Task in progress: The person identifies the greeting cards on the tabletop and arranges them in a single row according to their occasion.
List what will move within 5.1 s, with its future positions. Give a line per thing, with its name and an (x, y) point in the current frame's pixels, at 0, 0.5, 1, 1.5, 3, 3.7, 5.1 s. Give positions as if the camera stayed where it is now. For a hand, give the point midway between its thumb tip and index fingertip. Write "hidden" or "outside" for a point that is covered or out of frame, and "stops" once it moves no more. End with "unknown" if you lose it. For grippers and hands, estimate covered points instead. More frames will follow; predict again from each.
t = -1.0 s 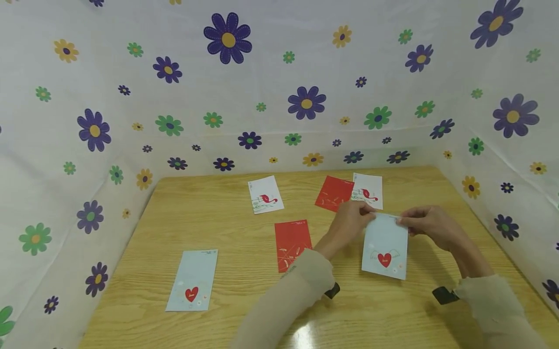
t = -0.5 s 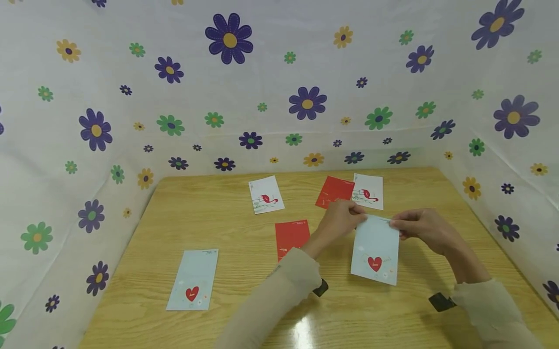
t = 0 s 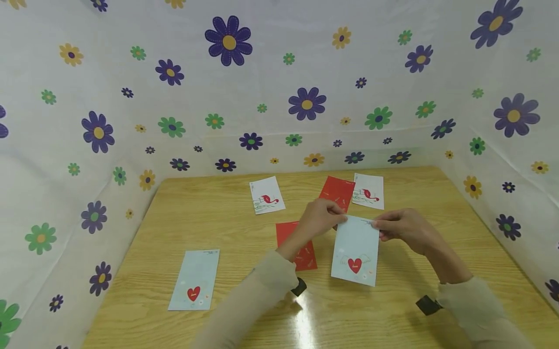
light blue card with red heart: (355, 251) (338, 255) (315, 257) (295, 258) (242, 272) (238, 276) (238, 277)
left hand: (345, 217) (328, 221) (305, 223) (287, 222) (235, 238) (232, 245) (232, 243)
right hand: (371, 223) (354, 226) (332, 228) (314, 228) (259, 244) (255, 248) (256, 243)

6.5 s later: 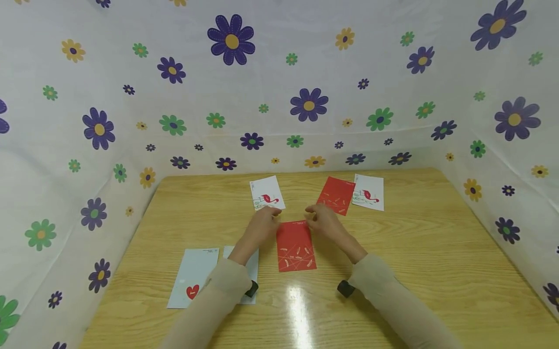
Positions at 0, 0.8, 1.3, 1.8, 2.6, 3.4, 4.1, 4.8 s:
red card with gold sprigs: (295, 245) (295, 246) (296, 247) (290, 253) (285, 270) stops
left hand: (282, 216) (286, 224) (285, 223) (283, 221) (276, 240) (273, 241) (273, 241) (296, 203)
right hand: (307, 215) (303, 224) (305, 223) (303, 225) (294, 242) (291, 243) (291, 242) (331, 204)

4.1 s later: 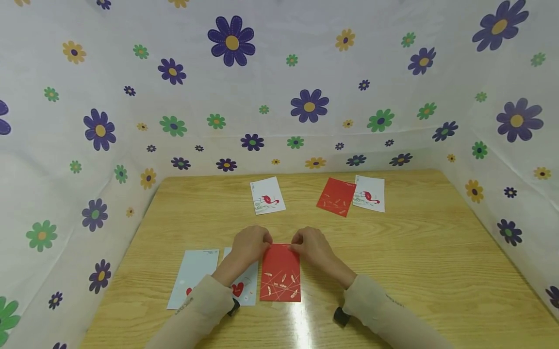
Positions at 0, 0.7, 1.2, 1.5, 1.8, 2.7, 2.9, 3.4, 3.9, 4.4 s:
red card with gold sprigs: (336, 197) (336, 197) (336, 197) (339, 197) (335, 198) (329, 209) (329, 209) (328, 213) (329, 219) (330, 230)
left hand: (273, 242) (296, 204) (321, 193) (327, 195) (326, 202) (323, 201) (323, 199) (319, 199) (317, 198) (318, 203)
right hand: (292, 243) (331, 205) (351, 192) (344, 194) (337, 199) (333, 202) (333, 200) (332, 201) (337, 197) (342, 204)

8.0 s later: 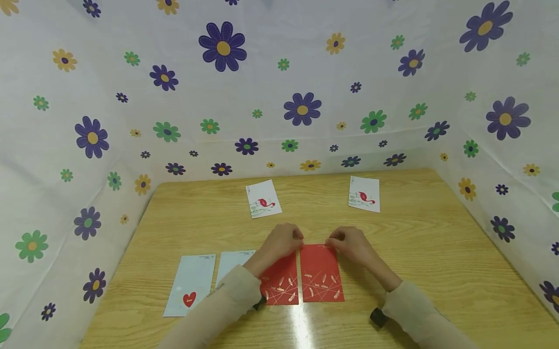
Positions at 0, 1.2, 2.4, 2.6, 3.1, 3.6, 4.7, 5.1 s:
white flamingo card: (263, 199) (263, 199) (263, 199) (263, 200) (263, 199) (261, 197) (293, 202) (309, 215)
left hand: (304, 239) (247, 187) (254, 192) (254, 192) (256, 191) (251, 179) (281, 177) (297, 189)
right hand: (328, 240) (301, 191) (267, 189) (266, 191) (265, 190) (271, 177) (308, 179) (324, 190)

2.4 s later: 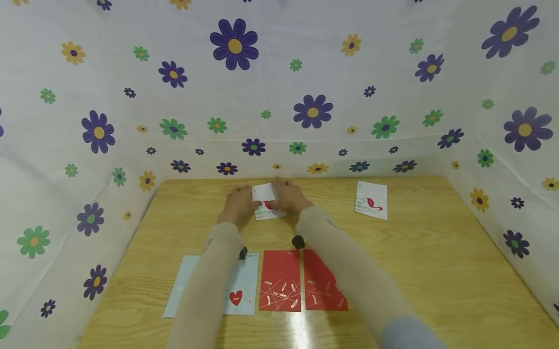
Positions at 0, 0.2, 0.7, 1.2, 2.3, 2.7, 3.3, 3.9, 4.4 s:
white flamingo card: (268, 201) (268, 202) (268, 201) (267, 199) (300, 207) (316, 221) (339, 241) (360, 260) (372, 270)
left hand: (259, 193) (259, 194) (261, 192) (257, 180) (289, 181) (305, 193) (326, 210) (343, 228) (354, 237)
right hand: (272, 191) (271, 193) (270, 192) (277, 179) (316, 183) (332, 196) (353, 213) (368, 231) (378, 240)

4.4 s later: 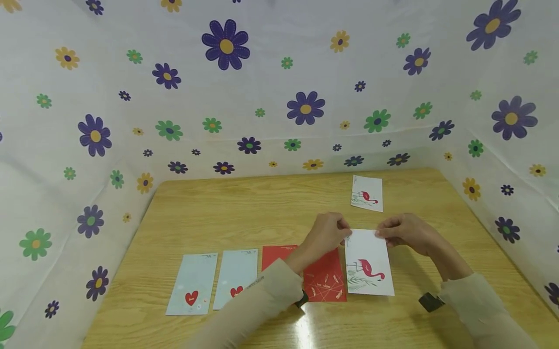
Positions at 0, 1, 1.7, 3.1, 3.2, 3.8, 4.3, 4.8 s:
white flamingo card: (367, 193) (367, 193) (367, 193) (367, 193) (367, 193) (367, 194) (364, 199) (356, 214)
left hand: (350, 230) (351, 239) (347, 243) (352, 213) (353, 205) (352, 200) (352, 209) (346, 208)
right hand: (373, 232) (374, 242) (371, 244) (379, 217) (381, 207) (375, 191) (366, 204) (359, 209)

